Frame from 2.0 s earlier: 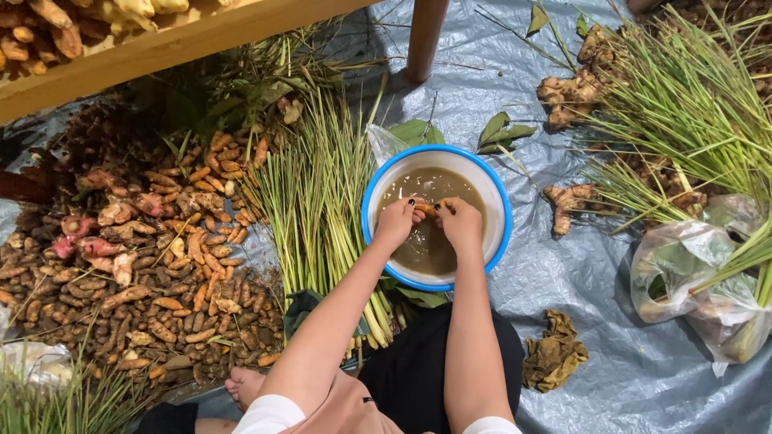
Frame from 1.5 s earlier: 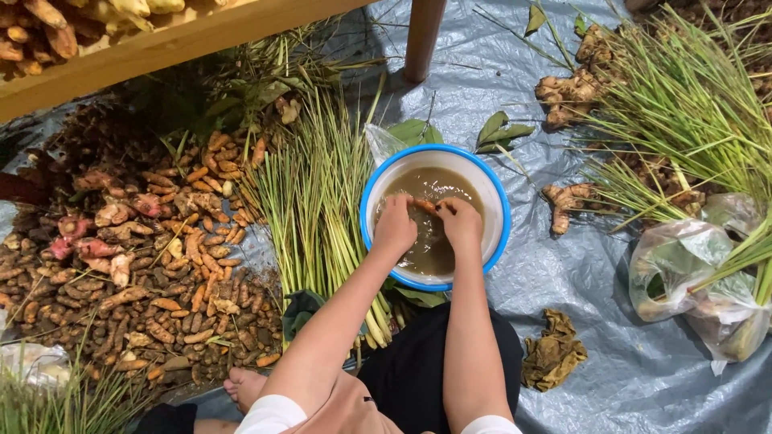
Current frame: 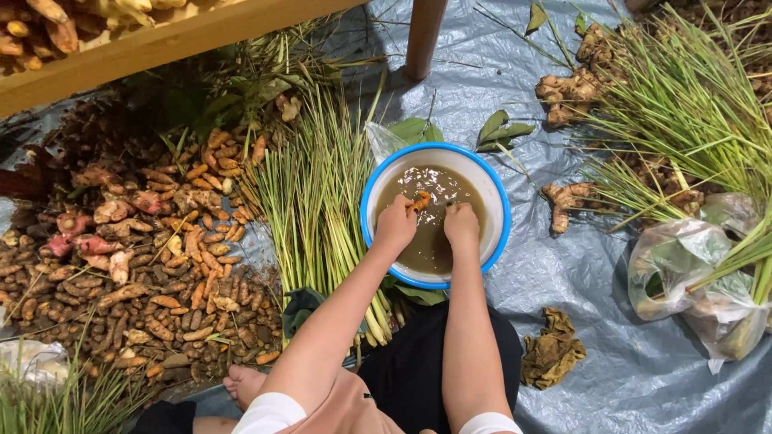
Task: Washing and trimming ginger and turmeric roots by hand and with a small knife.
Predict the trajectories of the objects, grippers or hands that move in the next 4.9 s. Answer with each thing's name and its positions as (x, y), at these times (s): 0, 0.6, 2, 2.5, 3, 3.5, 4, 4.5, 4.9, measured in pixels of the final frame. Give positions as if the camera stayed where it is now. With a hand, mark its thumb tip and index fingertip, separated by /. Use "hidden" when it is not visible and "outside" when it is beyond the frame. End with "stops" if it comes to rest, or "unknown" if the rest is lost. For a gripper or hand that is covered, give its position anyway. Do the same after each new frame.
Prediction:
small orange turmeric root: (420, 201) (422, 209) (431, 209) (427, 206) (426, 208) (422, 215) (430, 206) (433, 211) (435, 217)
left hand: (413, 211)/(411, 207) (413, 206)/(418, 215) (420, 207)/(425, 212) (418, 205)/(424, 205) (415, 206)/(421, 207) (420, 211)/(418, 215) (422, 212)/(425, 199) (422, 219)/(425, 210) (429, 225)/(427, 226)
right hand: (455, 208)/(457, 209) (433, 207)/(429, 200) (428, 216)/(429, 199) (431, 208)/(432, 202) (458, 209)/(459, 212) (432, 217)/(424, 206) (446, 203)/(444, 206) stops

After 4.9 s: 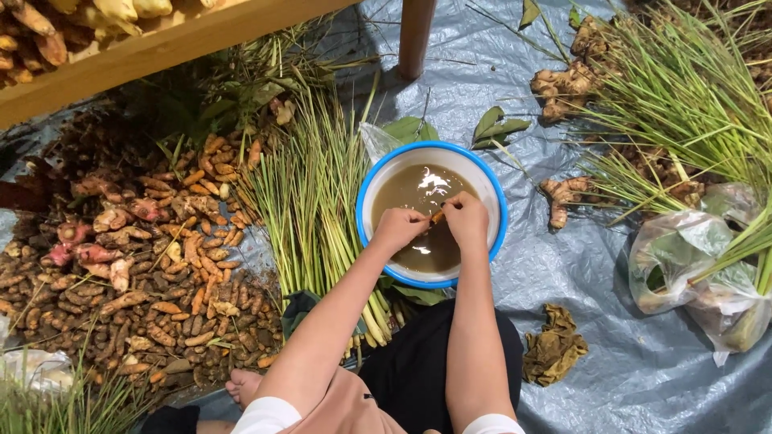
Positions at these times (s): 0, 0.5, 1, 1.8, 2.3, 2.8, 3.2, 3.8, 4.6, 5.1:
small orange turmeric root: (437, 216) (435, 219) (429, 210) (420, 207) (429, 206) (411, 201) (411, 200) (415, 210) (422, 200) (421, 202)
left hand: (431, 225)/(429, 225) (429, 223)/(427, 232) (420, 221)/(424, 204) (416, 215)/(412, 207) (416, 211)/(415, 211) (403, 203)/(407, 205) (403, 200)/(409, 209) (415, 202)/(418, 212) (412, 200)/(416, 192) (417, 198)/(418, 192)
right hand: (447, 207)/(447, 206) (445, 210)/(444, 209) (444, 204)/(441, 199) (443, 203)/(439, 193) (436, 210)/(432, 196) (445, 211)/(432, 200) (445, 209)/(430, 190) (427, 205)/(425, 192) (429, 206)/(427, 195) (426, 209)/(433, 202)

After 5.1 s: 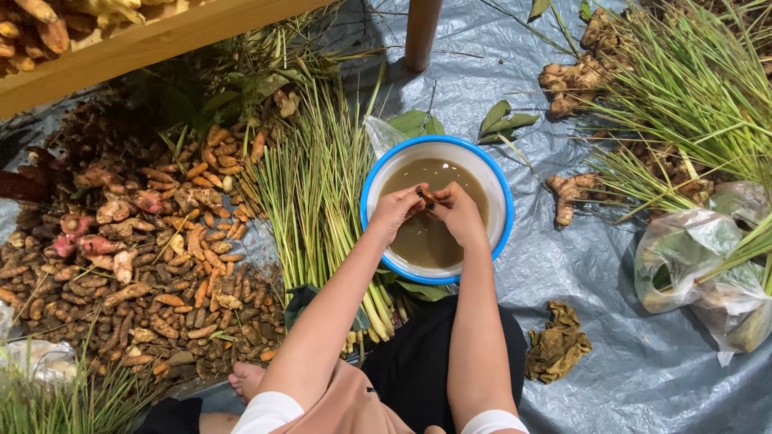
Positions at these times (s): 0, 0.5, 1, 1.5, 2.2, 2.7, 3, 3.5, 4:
left hand: (422, 193)/(423, 186) (419, 193)/(422, 189) (410, 202)/(413, 193) (416, 201)/(421, 191) (417, 194)/(414, 190) (414, 193)/(408, 195) (412, 189)/(407, 192) (402, 204)/(405, 197) (413, 188)/(409, 190)

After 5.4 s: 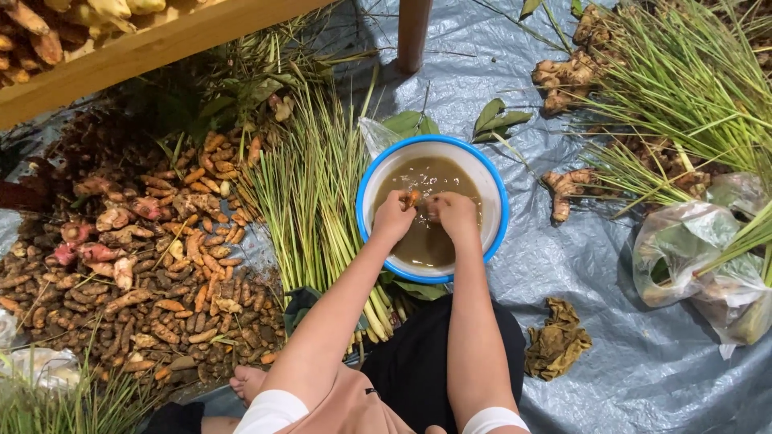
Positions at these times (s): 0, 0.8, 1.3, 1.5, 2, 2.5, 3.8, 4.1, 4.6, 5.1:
small orange turmeric root: (411, 198) (428, 195) (427, 198) (426, 198) (417, 204) (420, 208) (410, 204) (416, 205) (427, 199) (426, 212)
left hand: (414, 209)/(406, 197) (419, 210)/(422, 195) (422, 211)/(423, 202) (414, 208)/(420, 203) (410, 212)/(411, 204) (414, 212)/(417, 210) (407, 204)/(399, 221) (404, 207)/(407, 214) (413, 209)/(421, 203) (414, 212)/(414, 220)
right hand: (436, 206)/(425, 202) (435, 203)/(428, 187) (434, 203)/(429, 191) (430, 205)/(425, 192) (422, 203)/(421, 202) (425, 210)/(426, 210) (419, 200)/(414, 199) (445, 207)/(447, 202) (421, 208)/(422, 192) (432, 200)/(436, 211)

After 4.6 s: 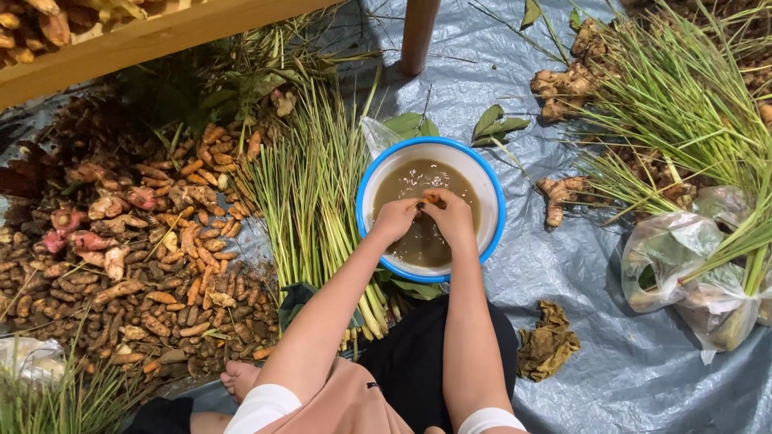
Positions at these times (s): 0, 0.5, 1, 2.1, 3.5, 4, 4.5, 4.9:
small orange turmeric root: (428, 200) (426, 213) (422, 205) (420, 205) (419, 208) (422, 200) (440, 187) (440, 193)
left hand: (415, 210)/(422, 204) (416, 213)/(415, 221) (415, 214)/(418, 208) (404, 208)/(412, 202) (408, 214)/(409, 212) (411, 210)/(414, 201) (420, 208)/(415, 212) (416, 219)/(418, 210)
right hand: (423, 209)/(424, 193) (433, 202)/(436, 213) (432, 207)/(434, 198) (453, 210)/(453, 202) (449, 206)/(444, 192) (450, 199)/(440, 187) (446, 193)/(446, 180) (444, 199)/(443, 187)

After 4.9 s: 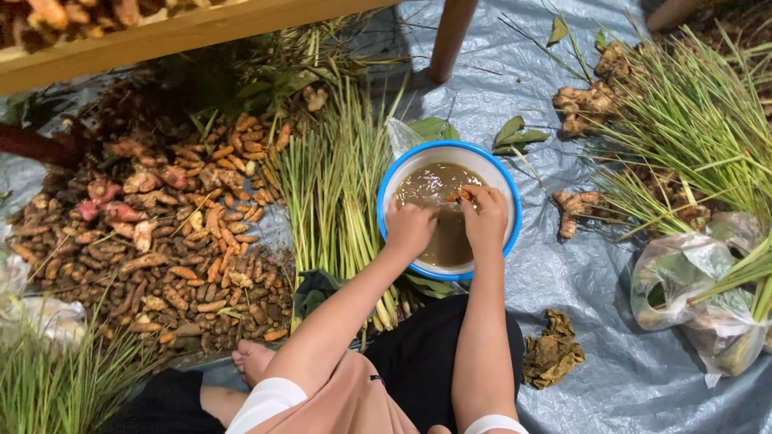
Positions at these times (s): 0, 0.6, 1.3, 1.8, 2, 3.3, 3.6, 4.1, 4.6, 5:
small orange turmeric root: (458, 195) (476, 198) (469, 207) (473, 206) (469, 209) hidden hidden hidden hidden hidden
dark green cloth: (316, 291) (316, 291) (316, 291) (359, 270) (356, 271) (262, 352) (271, 334) (279, 324) (299, 306) hidden
left hand: (433, 219)/(435, 211) (436, 204)/(451, 182) (436, 225)/(443, 210) (355, 240)/(343, 243) (351, 243)/(335, 240) (298, 273)/(305, 277) (338, 281)/(341, 258) (316, 285)/(332, 292) (338, 276)/(351, 277) (334, 284)/(341, 298)
right hand: (462, 202)/(463, 190) (474, 201)/(475, 191) (468, 210)/(474, 204) (475, 208)/(474, 203) (474, 208)/(472, 205) (352, 277)/(344, 273) (344, 272)/(332, 274) (336, 275)/(334, 248) (338, 266)/(352, 268) (340, 269)/(352, 275)

